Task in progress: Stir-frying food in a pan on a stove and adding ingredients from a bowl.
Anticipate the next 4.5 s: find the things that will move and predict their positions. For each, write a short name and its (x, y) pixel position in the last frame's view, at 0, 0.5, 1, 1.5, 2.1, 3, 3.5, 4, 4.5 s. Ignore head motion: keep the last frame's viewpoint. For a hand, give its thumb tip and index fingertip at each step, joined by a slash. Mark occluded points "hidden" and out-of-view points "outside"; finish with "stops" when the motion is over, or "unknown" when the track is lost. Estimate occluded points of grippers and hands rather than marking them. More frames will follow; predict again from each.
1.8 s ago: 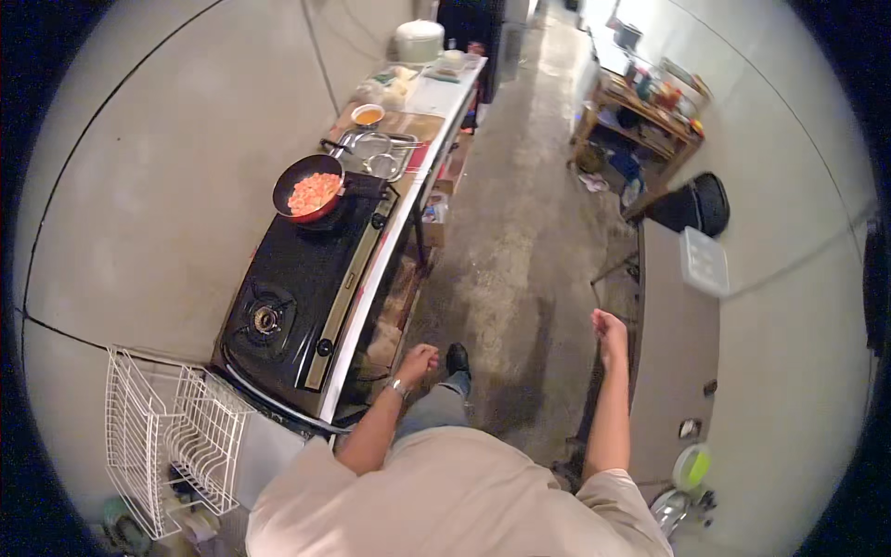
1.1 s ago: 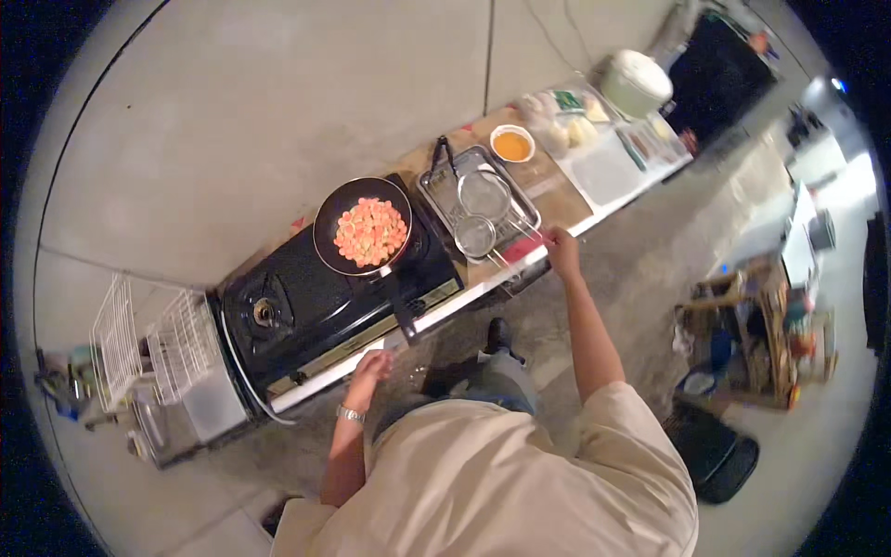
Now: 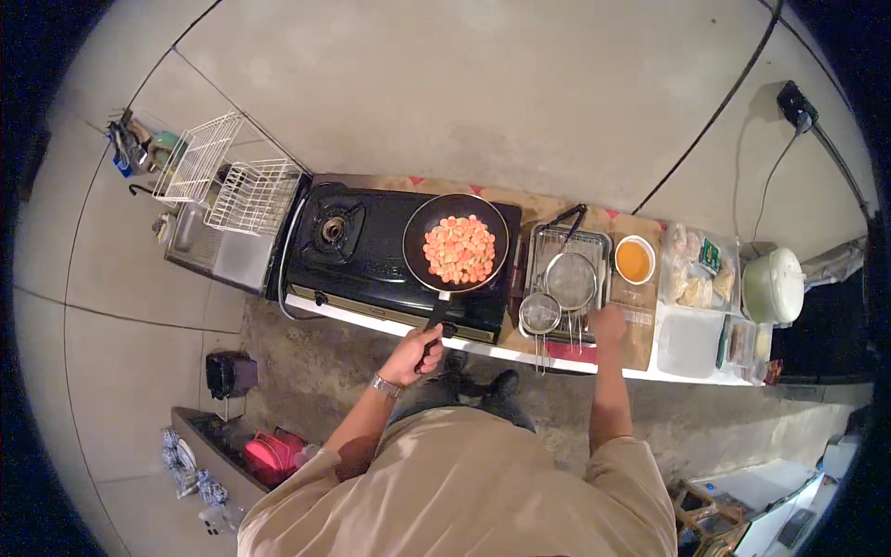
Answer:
black frying pan: (455, 242) (469, 240) (475, 241) (474, 242) (471, 247) (469, 243) (467, 232) stops
cream plastic spoon: (601, 283) (620, 298) (483, 264) (505, 242) (508, 240) (480, 276) (466, 245) (480, 265) (478, 276)
right hand: (597, 311)/(605, 314) (631, 320)/(633, 320) (505, 270)/(505, 268) (522, 243)/(528, 240) (524, 239)/(522, 234) (503, 277)/(495, 271) (486, 252)/(487, 250) (493, 255)/(494, 251) (499, 261)/(499, 256)

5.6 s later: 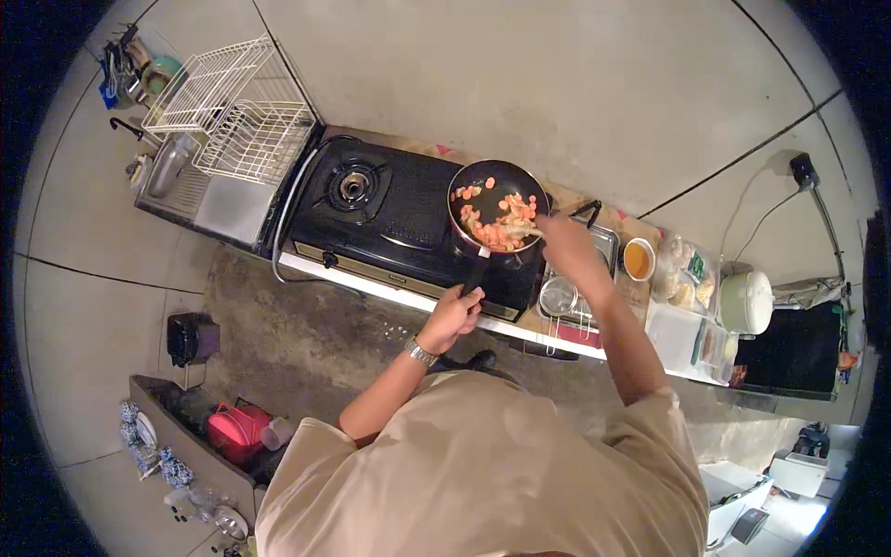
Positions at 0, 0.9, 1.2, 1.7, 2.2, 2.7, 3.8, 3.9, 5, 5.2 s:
cream plastic spoon: (523, 231) (493, 216) (546, 215) (508, 232) (534, 242) (511, 203) (512, 242) (510, 239) (495, 225) (546, 218)
right hand: (547, 238)/(536, 224) (510, 232)/(512, 221) (556, 219)/(558, 213) (538, 232)/(532, 224) (552, 249)/(544, 235) (533, 223)/(530, 212) (544, 253)/(532, 237) (541, 253)/(529, 236) (519, 228)/(518, 223) (557, 215)/(557, 214)

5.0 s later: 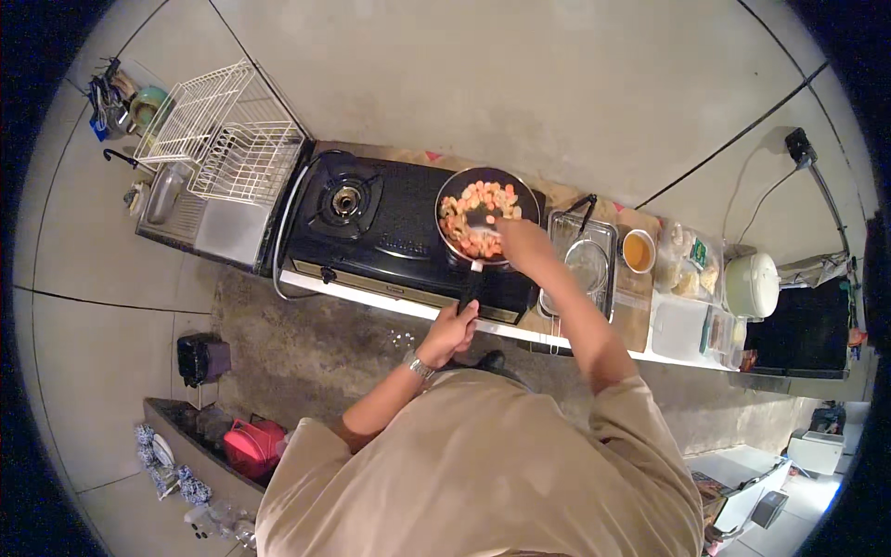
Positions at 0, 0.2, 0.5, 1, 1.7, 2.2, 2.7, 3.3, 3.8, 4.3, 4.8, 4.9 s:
cream plastic spoon: (486, 231) (537, 221) (519, 245) (489, 208) (533, 214) (504, 242) (496, 237) (504, 193) (513, 211) (529, 216) (501, 249) (487, 257)
left hand: (475, 303)/(471, 320) (475, 306)/(470, 321) (474, 305)/(471, 319) (480, 308)/(475, 322) (479, 309)/(477, 325) (475, 300)/(476, 316) (472, 309)/(474, 323) (475, 305)/(475, 319) (465, 309)/(468, 322) (468, 298)/(470, 316) (466, 317)/(470, 324) (465, 318)/(471, 323)
right hand: (510, 232)/(508, 227) (547, 216)/(548, 215) (543, 225)/(543, 222) (515, 224)/(517, 221) (547, 234)/(548, 229) (527, 242)/(527, 235) (522, 241)/(518, 234) (523, 207)/(520, 197) (534, 217)/(534, 211) (550, 228)/(549, 220) (520, 254)/(517, 246) (509, 254)/(508, 247)

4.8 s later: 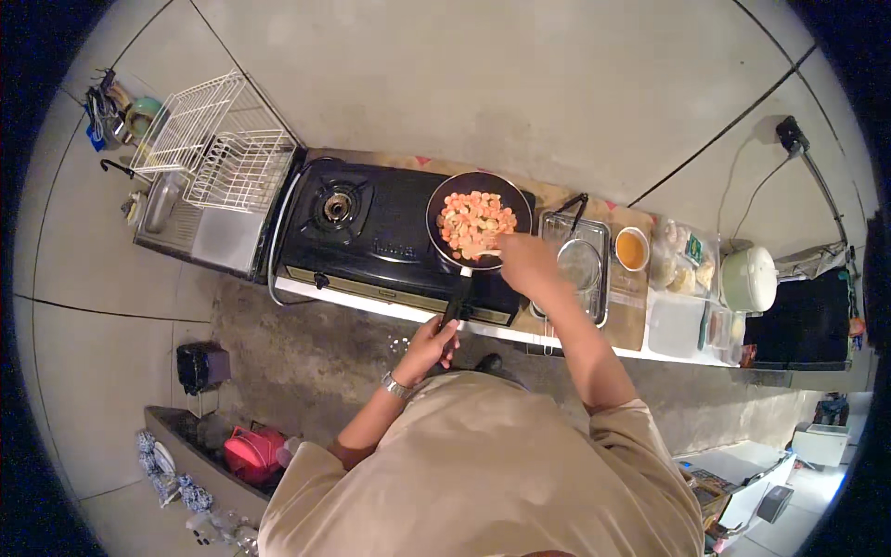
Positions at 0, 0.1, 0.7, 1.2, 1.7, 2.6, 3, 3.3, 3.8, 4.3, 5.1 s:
cream plastic spoon: (489, 252) (475, 260) (485, 240) (518, 217) (532, 213) (476, 199) (479, 213) (508, 205) (568, 212) (630, 284) (649, 302)
left hand: (456, 321)/(461, 327) (455, 322)/(461, 327) (459, 314)/(465, 319) (446, 304)/(457, 313) (465, 300)/(474, 308) (466, 318)/(469, 325) (461, 320)/(465, 329) (459, 314)/(470, 321) (532, 360)/(530, 359) (565, 340)/(560, 335) (596, 301)/(597, 302)
right hand: (508, 256)/(505, 248) (497, 256)/(496, 249) (510, 244)/(502, 233) (531, 226)/(531, 217) (552, 236)/(553, 226) (495, 221)/(489, 203) (502, 219)/(496, 206) (529, 218)/(528, 211) (586, 251)/(583, 238) (631, 317)/(627, 309) (642, 331)/(641, 323)

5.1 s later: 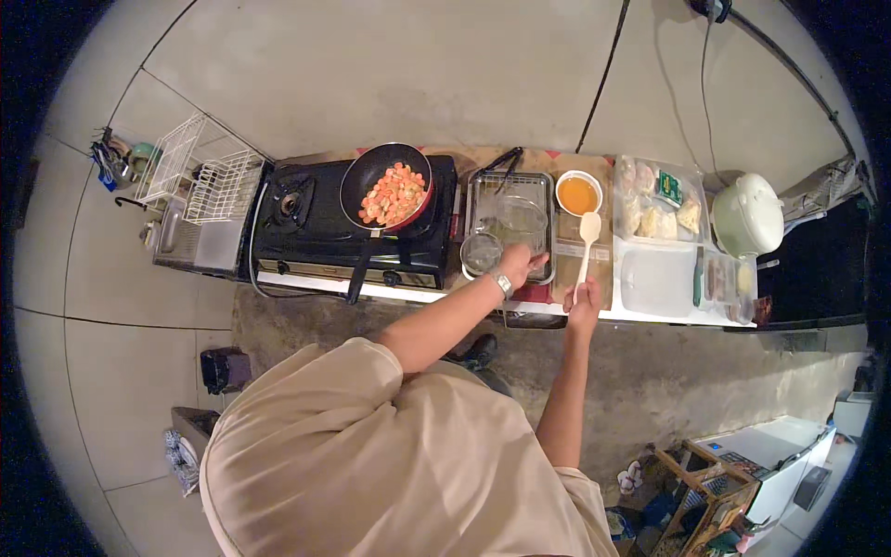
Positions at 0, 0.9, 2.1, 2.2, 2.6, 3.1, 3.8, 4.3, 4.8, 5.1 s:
cream plastic spoon: (586, 248) (420, 177) (383, 170) (370, 168) (406, 150) (370, 160) (404, 173) (392, 189) (384, 142) (372, 123)
large metal mesh strainer: (512, 220) (359, 176) (365, 175) (366, 175) (359, 171) (363, 172) (339, 162) (346, 157) (366, 160) (364, 162)
left hand: (529, 255)/(532, 256) (326, 218)/(327, 222) (336, 209)/(345, 217) (334, 208)/(346, 216) (320, 207)/(332, 215) (324, 212)/(333, 218) (309, 206)/(320, 212) (312, 200)/(324, 205) (325, 196)/(334, 203) (323, 201)/(332, 207)
right hand: (581, 281)/(580, 273) (449, 180)/(452, 177) (407, 170)/(408, 168) (395, 169)/(394, 161) (430, 141)/(435, 140) (399, 158)/(401, 155) (417, 157)/(417, 157) (409, 174)/(410, 175) (407, 133)/(411, 132) (394, 113)/(396, 112)

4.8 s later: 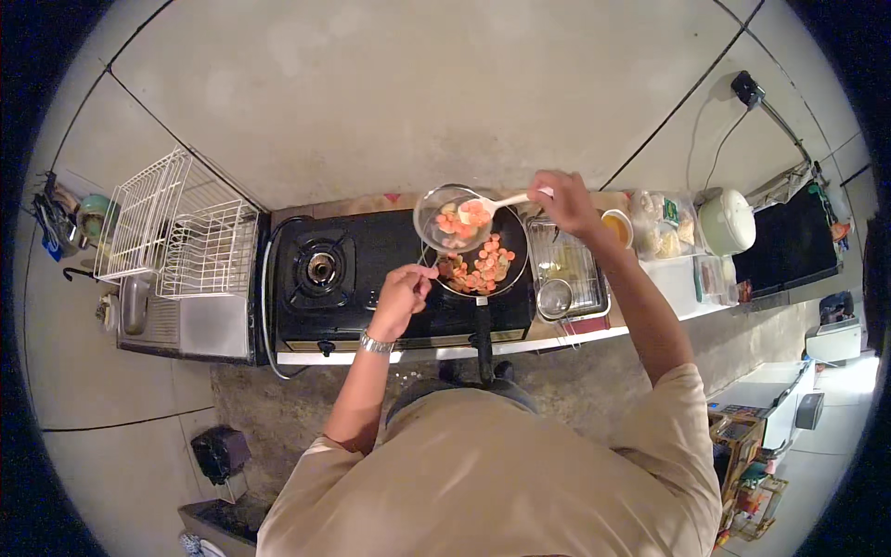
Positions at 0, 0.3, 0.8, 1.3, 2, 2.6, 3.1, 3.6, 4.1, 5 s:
cream plastic spoon: (498, 203) (514, 185) (516, 247) (485, 263) (498, 204) (511, 219) (480, 258) (493, 245) (494, 192) (472, 254)
large metal mesh strainer: (454, 219) (456, 222) (443, 223) (432, 217) (469, 222) (439, 217) (435, 217) (434, 210) (465, 222) (430, 220)
left hand: (418, 268)/(432, 276) (421, 275)/(435, 283) (410, 278)/(425, 285) (403, 270)/(420, 278) (430, 272)/(445, 278) (408, 272)/(423, 279) (407, 271)/(422, 277) (404, 261)/(420, 267) (426, 272)/(441, 278) (402, 278)/(416, 281)
right hand: (534, 196)/(535, 194) (549, 179)/(553, 179) (533, 227)/(532, 224) (511, 245)/(509, 244) (528, 197)/(532, 194) (531, 211)/(527, 206) (504, 244)/(500, 242) (521, 231)/(521, 230) (523, 195)/(525, 190) (497, 241)/(496, 240)

